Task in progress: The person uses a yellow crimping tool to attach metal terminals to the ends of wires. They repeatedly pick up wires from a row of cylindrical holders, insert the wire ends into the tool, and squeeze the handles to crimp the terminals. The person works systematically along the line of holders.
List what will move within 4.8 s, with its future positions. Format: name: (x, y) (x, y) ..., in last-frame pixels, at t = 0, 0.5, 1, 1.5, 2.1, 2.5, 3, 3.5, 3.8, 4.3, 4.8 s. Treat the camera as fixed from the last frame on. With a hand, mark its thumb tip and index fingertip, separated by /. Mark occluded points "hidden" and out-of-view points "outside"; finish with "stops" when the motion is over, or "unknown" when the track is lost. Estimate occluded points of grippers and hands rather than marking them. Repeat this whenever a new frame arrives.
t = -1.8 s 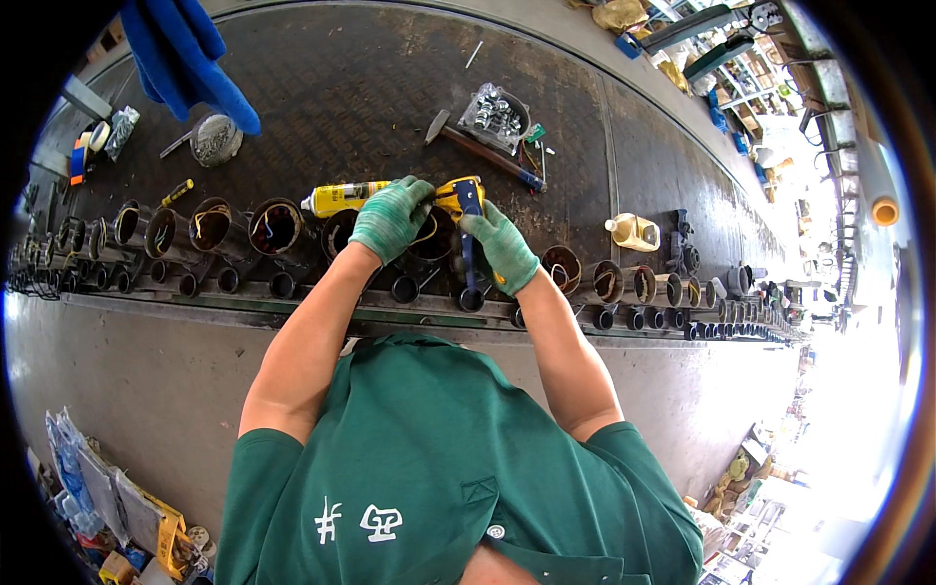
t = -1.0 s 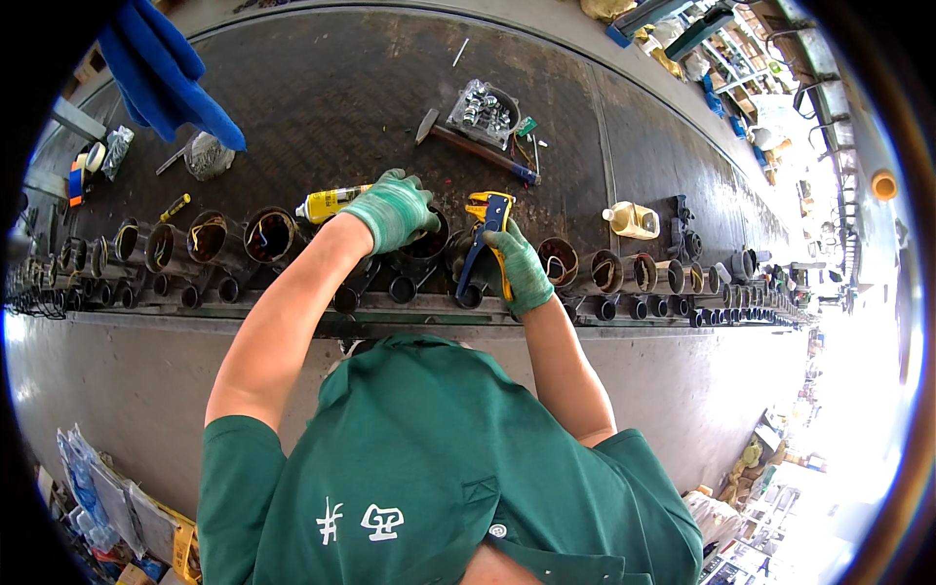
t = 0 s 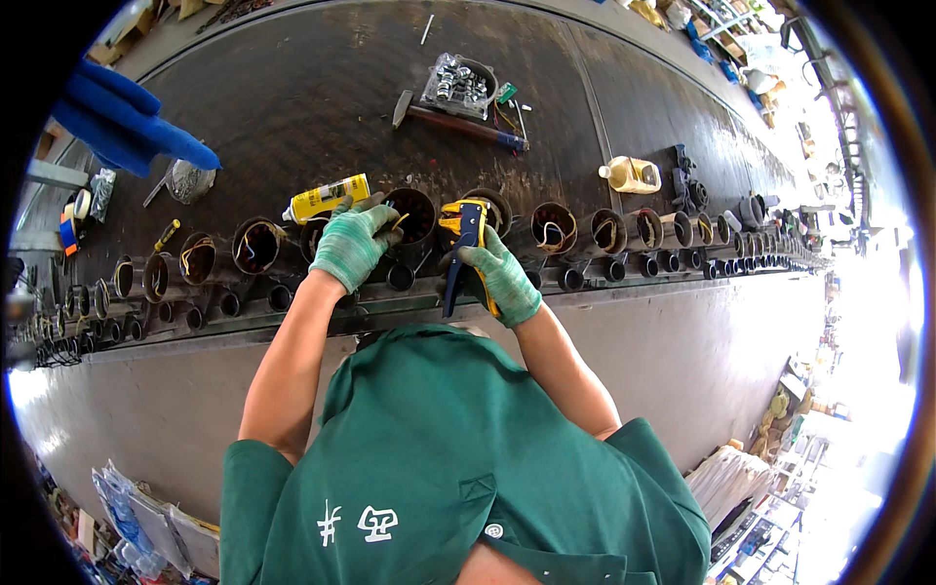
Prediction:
yellow and blue crimping tool: (469, 241) (436, 259) (434, 258) (458, 255) (543, 267) (537, 268) (498, 243) (494, 235) (500, 234) (548, 251) (546, 263)
left hand: (396, 233)/(394, 216) (393, 245)/(395, 230) (391, 242)/(392, 228) (395, 240)/(393, 230) (472, 223)/(476, 209) (465, 214)/(465, 201) (464, 210)/(461, 203) (461, 210)/(462, 204) (460, 210)/(463, 205) (464, 226)/(470, 204) (455, 219)/(454, 213)
right hand: (462, 251)/(459, 225) (432, 275)/(423, 241) (427, 269)/(421, 236) (454, 267)/(444, 234) (538, 279)/(531, 249) (533, 281)/(527, 249) (495, 252)/(487, 224) (485, 248)/(485, 215) (493, 247)/(487, 220) (540, 261)/(541, 231) (540, 274)/(540, 241)

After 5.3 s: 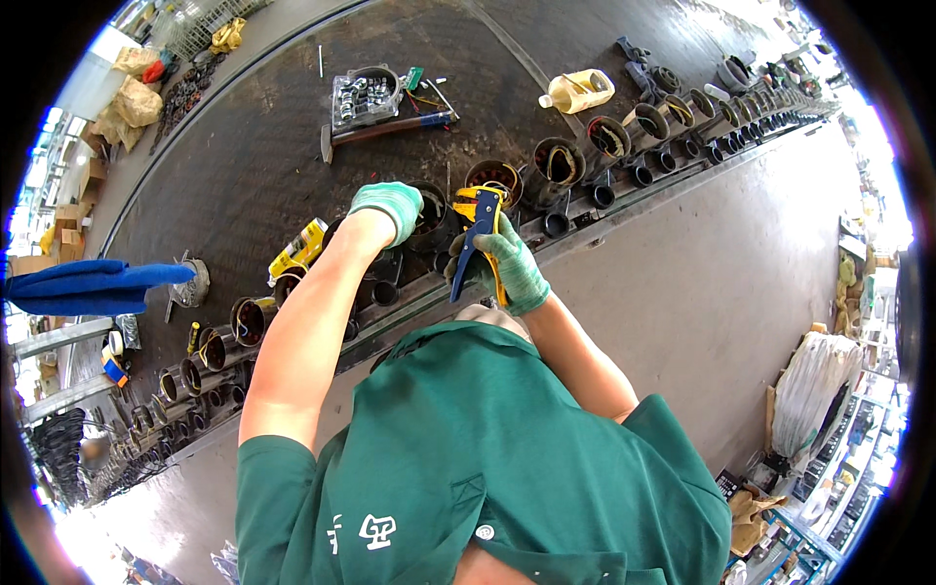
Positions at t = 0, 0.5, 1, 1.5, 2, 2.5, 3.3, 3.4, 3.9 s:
yellow and blue crimping tool: (484, 227) (489, 223) (482, 237) (478, 217) (442, 188) (527, 209) (531, 228) (530, 224) (460, 199)
bunch of white, yellow and blue motor wires: (421, 208) (427, 208) (413, 204) (410, 208) (409, 215) (409, 216) (402, 201) (402, 202) (407, 218)
left hand: (403, 219)/(406, 214) (412, 215)/(411, 212) (406, 204)/(408, 203) (408, 210)/(409, 205) (403, 211)/(407, 202) (408, 219)/(407, 199) (396, 202)/(402, 193) (395, 204)/(402, 195) (393, 209)/(397, 202)
right hand: (479, 241)/(473, 209) (483, 236)/(478, 206) (475, 254)/(469, 223) (454, 241)/(469, 196) (431, 208)/(431, 164) (505, 221)/(511, 189) (515, 234)/(520, 210) (512, 233)/(517, 208) (443, 217)/(458, 185)

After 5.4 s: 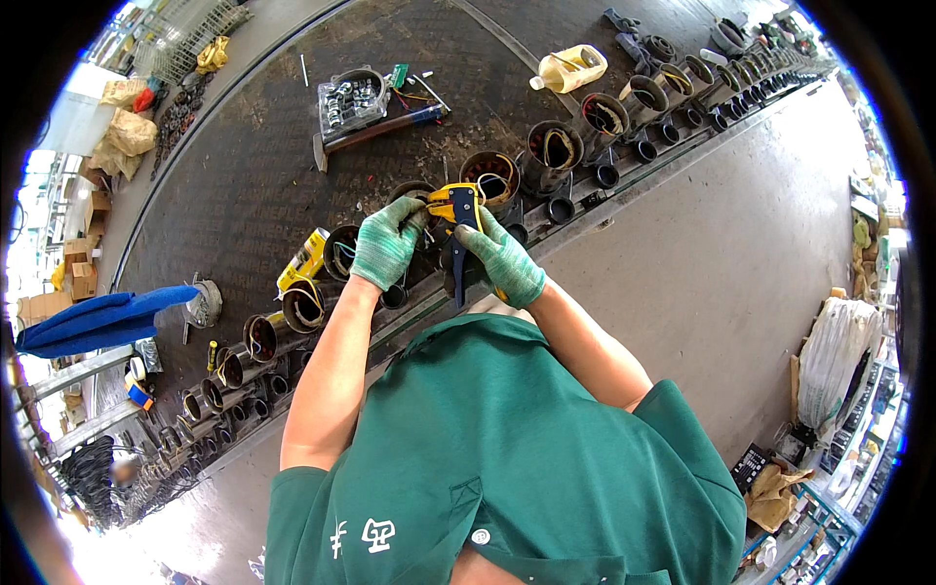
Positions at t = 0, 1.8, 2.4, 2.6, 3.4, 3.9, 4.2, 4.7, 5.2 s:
yellow and blue crimping tool: (464, 222) (564, 217) (554, 220) (561, 217) (585, 235) (571, 201) (559, 195) (555, 194) (568, 195)
bunch of white and yellow motor wires: (491, 183) (524, 190) (520, 197) (517, 199) (500, 170) (506, 182) (510, 183) (509, 182) (497, 182)
left hand: (421, 215)/(423, 204) (518, 199)/(503, 200) (512, 206)/(505, 198) (514, 207)/(506, 198) (520, 178)/(500, 167) (509, 188)/(506, 178) (507, 197)/(509, 181) (505, 198)/(508, 184) (502, 185)/(494, 164)
right hand: (458, 229)/(451, 206) (562, 241)/(549, 202) (547, 240)/(545, 202) (556, 239)/(547, 208) (577, 253)/(571, 217) (571, 218)/(554, 190) (562, 213)/(534, 180) (555, 211)/(533, 180) (573, 211)/(547, 182)

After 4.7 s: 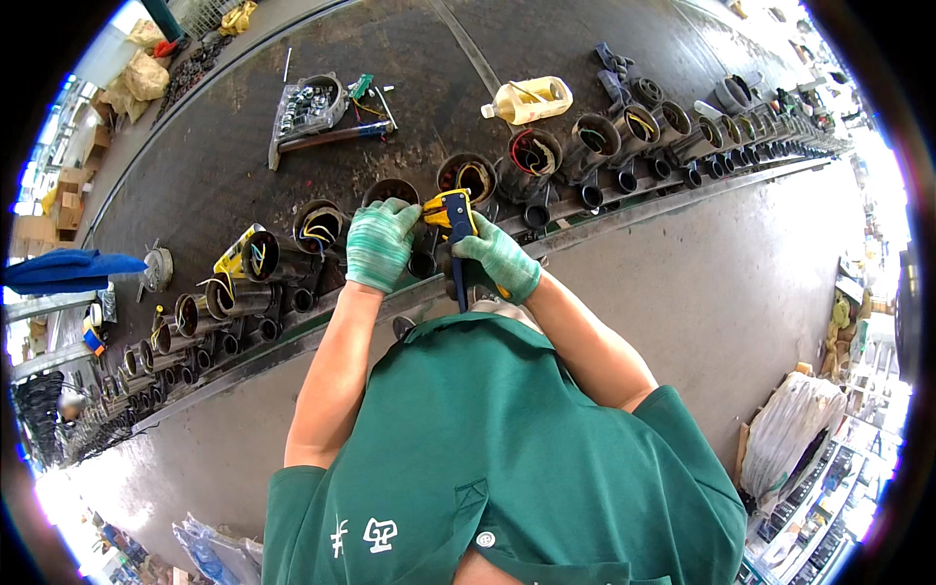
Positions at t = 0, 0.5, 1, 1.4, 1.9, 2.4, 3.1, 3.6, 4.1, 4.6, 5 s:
yellow and blue crimping tool: (459, 230) (473, 232) (482, 238) (486, 241) (477, 238) (462, 230) (482, 240) (522, 231) (544, 230) (548, 205) (539, 187)
bunch of white and yellow motor wires: (418, 211) (399, 210) (390, 215) (391, 213) (416, 212) (419, 216) (417, 222) (406, 216) (394, 210) stops
bunch of yellow and white motor wires: (468, 175) (468, 175) (468, 175) (468, 175) (468, 175) (468, 175) (468, 175) (468, 175) (469, 182) (482, 146) (476, 145)
left hand: (412, 226)/(418, 212) (405, 213)/(401, 192) (367, 214)/(376, 199) (389, 197)/(371, 211) (413, 218)/(415, 206) (406, 230)/(417, 212) (412, 228)/(412, 216) (437, 176)/(461, 169) (447, 177)/(451, 177) (484, 162)/(485, 154) (477, 162)/(470, 154)
right hand: (453, 247)/(443, 211) (472, 250)/(458, 215) (478, 256)/(472, 226) (484, 261)/(474, 230) (475, 257)/(466, 223) (463, 246)/(449, 215) (487, 245)/(469, 226) (523, 239)/(509, 222) (548, 239)/(530, 216) (551, 226)/(534, 190) (540, 205)/(528, 177)

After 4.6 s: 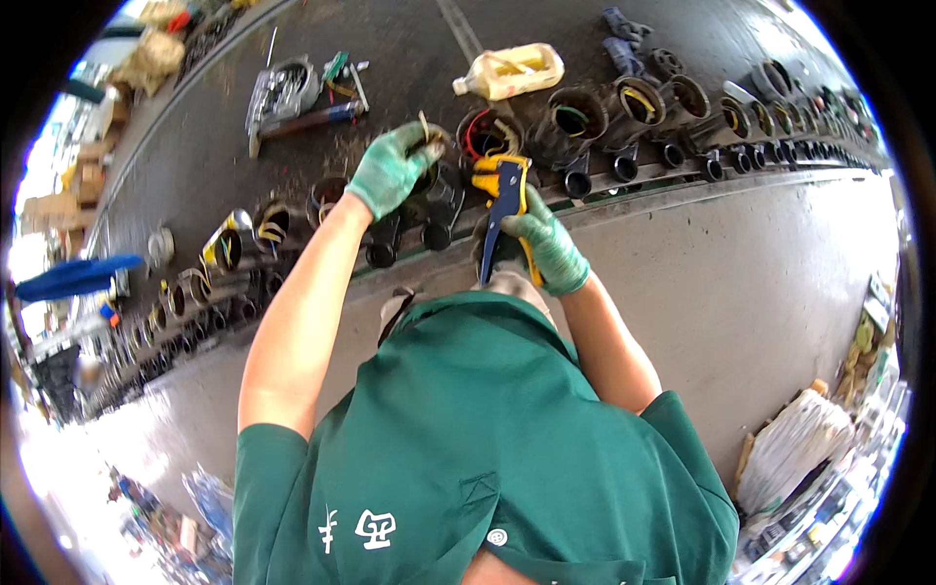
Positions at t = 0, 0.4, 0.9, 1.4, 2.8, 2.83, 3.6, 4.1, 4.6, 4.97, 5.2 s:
yellow and blue crimping tool: (507, 199) (500, 177) (480, 160) (481, 152) (494, 153) (493, 153) (502, 143) (489, 131) (491, 138) (488, 147) (491, 149)
bunch of yellow and white motor wires: (427, 135) (419, 134) (427, 138) (424, 144) (444, 140) (444, 140) (441, 140) (448, 138) (450, 144) stops
right hand: (506, 225)/(496, 180) (496, 199)/(490, 165) (473, 176)/(470, 145) (477, 170)/(477, 149) (484, 173)/(473, 138) (483, 173)/(473, 140) (495, 153)/(483, 125) (489, 140)/(470, 121) (491, 150)/(474, 139) (484, 159)/(469, 140) (489, 158)/(473, 147)

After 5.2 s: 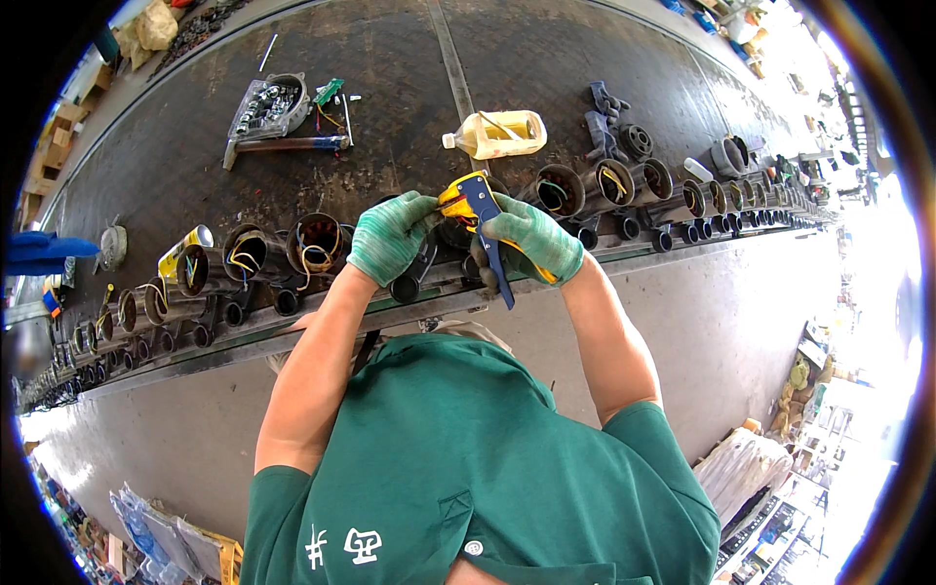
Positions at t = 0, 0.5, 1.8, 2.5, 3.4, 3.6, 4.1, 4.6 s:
yellow and blue crimping tool: (486, 216) (528, 204) (530, 255) (515, 223) (532, 236) (535, 257) (508, 258) (510, 261)
bunch of yellow and white motor wires: (440, 205) (438, 196) hidden hidden (391, 218) stops
bunch of red and yellow motor wires: hidden (474, 205) (478, 206) (484, 222) (493, 219) (486, 219) (475, 228) (468, 225)
left hand: (433, 219)/(434, 205) (433, 209)/(430, 199) (451, 212)/(457, 207) (465, 238)/(489, 199) (475, 233)/(483, 218) (469, 230)/(476, 221) (461, 238)/(466, 223) (458, 245)/(468, 231)
right hand: (485, 227)/(466, 211) (534, 214)/(504, 185) (524, 268)/(512, 234) (501, 235)/(494, 195) (510, 237)/(513, 212) (535, 256)/(512, 237) (519, 259)/(494, 240) (520, 264)/(494, 250)

